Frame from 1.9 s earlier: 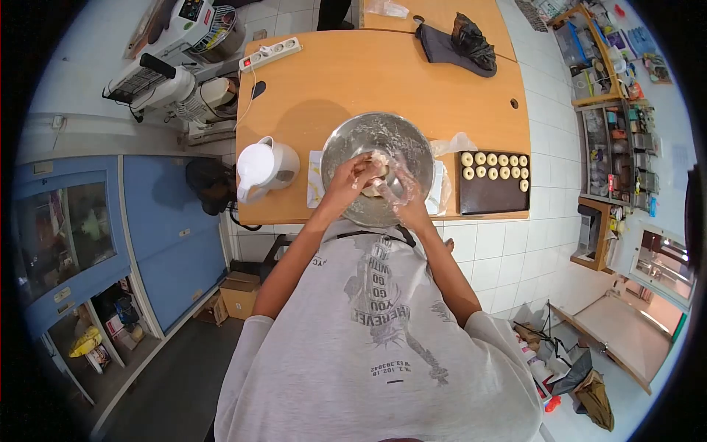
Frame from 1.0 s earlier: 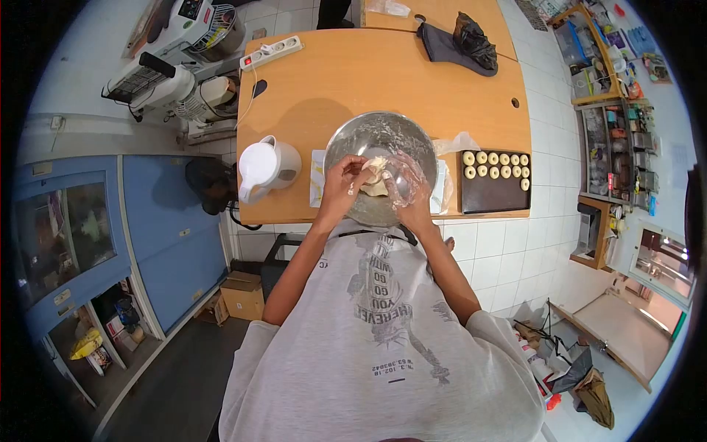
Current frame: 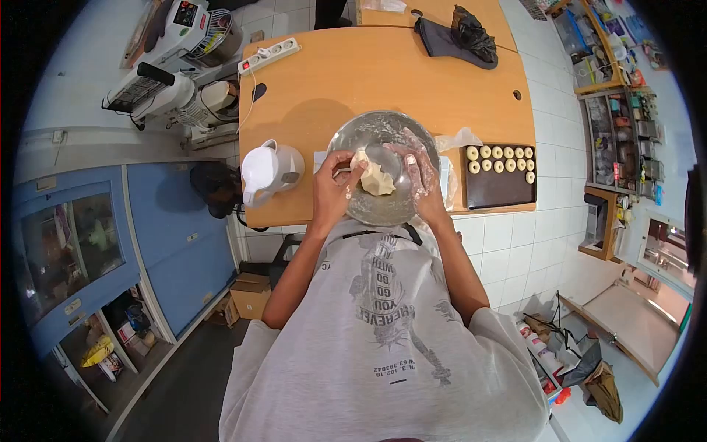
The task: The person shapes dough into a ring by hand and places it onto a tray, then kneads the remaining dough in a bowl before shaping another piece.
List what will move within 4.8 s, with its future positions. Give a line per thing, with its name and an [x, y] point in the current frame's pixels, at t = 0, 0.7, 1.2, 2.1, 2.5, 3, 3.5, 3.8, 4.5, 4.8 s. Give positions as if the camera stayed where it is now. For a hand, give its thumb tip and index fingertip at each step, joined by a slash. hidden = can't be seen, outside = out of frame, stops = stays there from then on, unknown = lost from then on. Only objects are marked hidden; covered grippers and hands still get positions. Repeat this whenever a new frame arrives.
small dough ball: [360, 160] [362, 159] [366, 161] [363, 168] [365, 170] [363, 163] [386, 163] [389, 160] [354, 158] hidden
left hand: [364, 162]/[356, 152] [364, 164]/[360, 151] [364, 161]/[361, 145] [358, 146]/[368, 139] [352, 139]/[373, 148] [355, 134]/[374, 148] [385, 158]/[383, 130] [374, 149]/[370, 131] [350, 126]/[359, 114] [374, 143]/[375, 134]
right hand: [405, 156]/[407, 129] [417, 153]/[415, 128] [379, 179]/[382, 156] [376, 180]/[373, 154] [366, 184]/[364, 156] [368, 185]/[367, 158] [381, 167]/[390, 134] [390, 174]/[389, 145] [374, 185]/[372, 144] [384, 168]/[398, 130]

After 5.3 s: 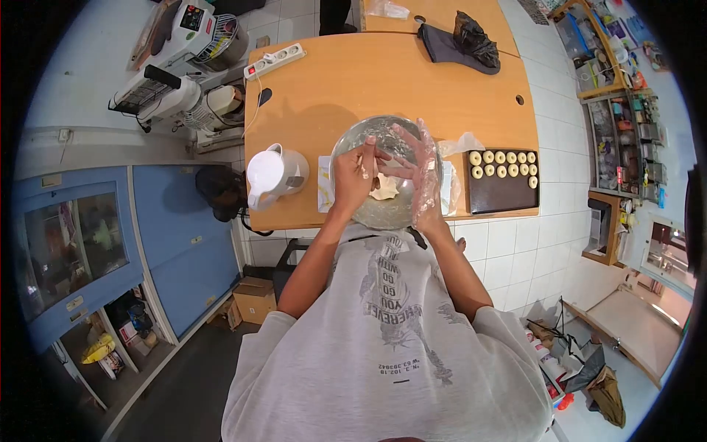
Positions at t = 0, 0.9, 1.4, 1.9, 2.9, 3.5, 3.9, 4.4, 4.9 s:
small dough ball: hidden [372, 159] [372, 161] hidden hidden [390, 177] [363, 182] [379, 186] [368, 175]
left hand: [375, 138]/[385, 155] [345, 134]/[372, 112] [362, 136]/[370, 114] [353, 129]/[379, 106] [324, 134]/[350, 78] [343, 158]/[372, 94] [290, 132]/[336, 70] [343, 170]/[370, 95] [317, 121]/[341, 94]
right hand: [436, 156]/[420, 118] [374, 167]/[386, 123] [372, 165]/[393, 117] [365, 141]/[374, 95] [361, 162]/[370, 106] [399, 153]/[397, 100] [371, 214]/[374, 155] [380, 170]/[385, 113] [373, 212]/[374, 152]

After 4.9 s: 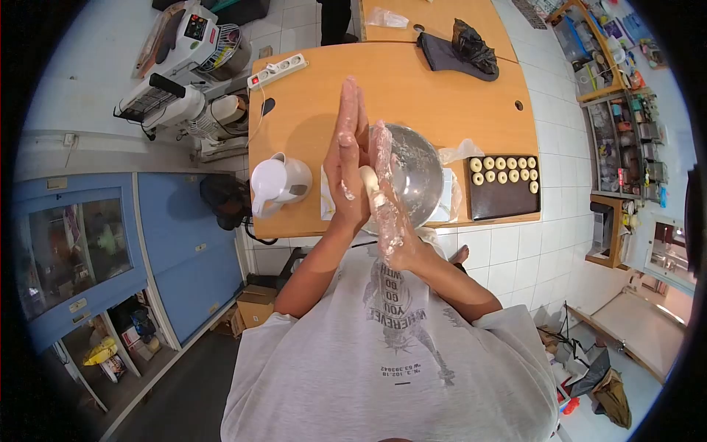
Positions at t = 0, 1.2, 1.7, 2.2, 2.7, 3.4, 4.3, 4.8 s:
small dough ball: [368, 181] [392, 175] [383, 168] hidden hidden hidden [401, 201] [390, 189]
left hand: [318, 129]/[341, 103] [370, 157]/[374, 158] [359, 149]/[375, 151] [375, 144]/[400, 135] [337, 126]/[364, 96] [388, 143]/[378, 99] [366, 187]/[392, 105] [384, 134]/[372, 92]
right hand: [372, 216]/[373, 159] [399, 182]/[396, 170] [388, 174]/[386, 160] [382, 160]/[369, 128] [374, 179]/[374, 123] [398, 154]/[399, 114] [440, 173]/[424, 94] [386, 185]/[395, 129]

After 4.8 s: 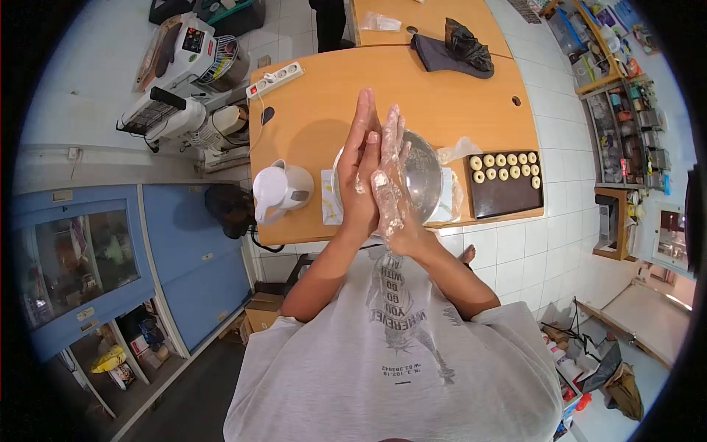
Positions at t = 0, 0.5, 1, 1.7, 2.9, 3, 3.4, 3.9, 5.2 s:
left hand: [373, 134]/[360, 95] [341, 120]/[333, 83] [313, 135]/[343, 70] [317, 161]/[341, 75] [295, 144]/[342, 74] [303, 143]/[344, 72] [301, 135]/[352, 80] [320, 141]/[364, 85] [341, 202]/[361, 93]
right hand: [377, 184]/[384, 130] [371, 173]/[377, 123] [378, 171]/[383, 125] [376, 183]/[383, 137] [385, 161]/[388, 114] [389, 177]/[395, 124] [394, 174]/[394, 121] [390, 177]/[384, 132] [364, 181]/[404, 95]

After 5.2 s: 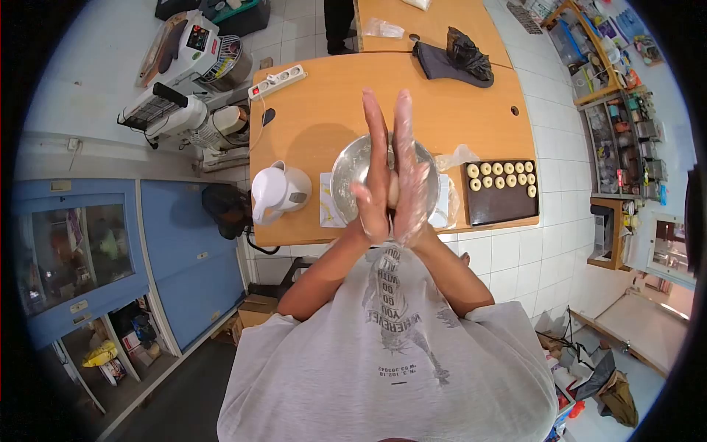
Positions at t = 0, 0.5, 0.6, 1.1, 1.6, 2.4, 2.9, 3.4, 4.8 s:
small dough ball: [393, 190] [398, 201] [398, 204] [395, 209] [379, 197] hidden hidden hidden hidden
left hand: [345, 199]/[366, 96] [319, 240]/[367, 99] [329, 251]/[360, 99] [356, 208]/[375, 89] [323, 130]/[338, 80] [435, 198]/[418, 135] [396, 226]/[390, 181] [421, 203]/[416, 134] [385, 211]/[402, 118]
right hand: [367, 180]/[408, 99] [392, 209]/[418, 107] [400, 207]/[421, 97] [368, 210]/[411, 116] [380, 205]/[383, 148] [421, 187]/[433, 135] [413, 167]/[425, 116] [437, 168]/[426, 134] [412, 199]/[418, 126]

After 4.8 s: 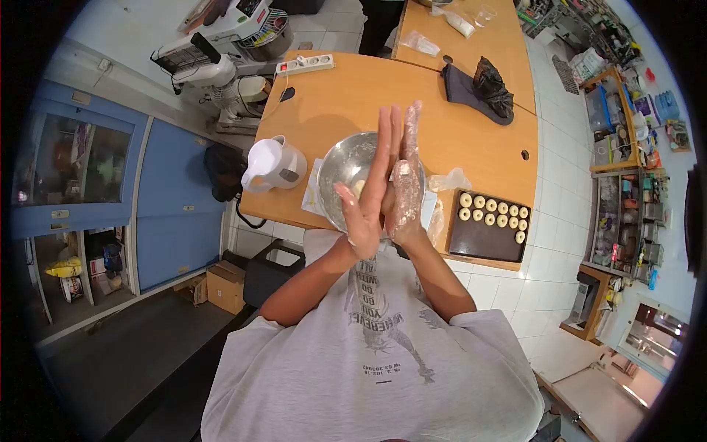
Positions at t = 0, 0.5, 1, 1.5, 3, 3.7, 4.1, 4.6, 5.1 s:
small dough ball: hidden [392, 202] [377, 199] [362, 197] hidden hidden hidden hidden [368, 202]
left hand: [333, 179]/[385, 109] [381, 168]/[381, 109] [336, 141]/[369, 97] [288, 144]/[348, 85] [348, 142]/[359, 118] [362, 155]/[368, 125] [392, 181]/[388, 133] [388, 189]/[387, 115] [376, 158]/[369, 96]
right hand: [373, 185]/[401, 121] [377, 187]/[383, 153] [367, 220]/[385, 144] [347, 229]/[362, 180] [363, 182]/[380, 138] [381, 179]/[390, 136] [391, 171]/[410, 123] [387, 212]/[404, 151] [361, 212]/[387, 155]

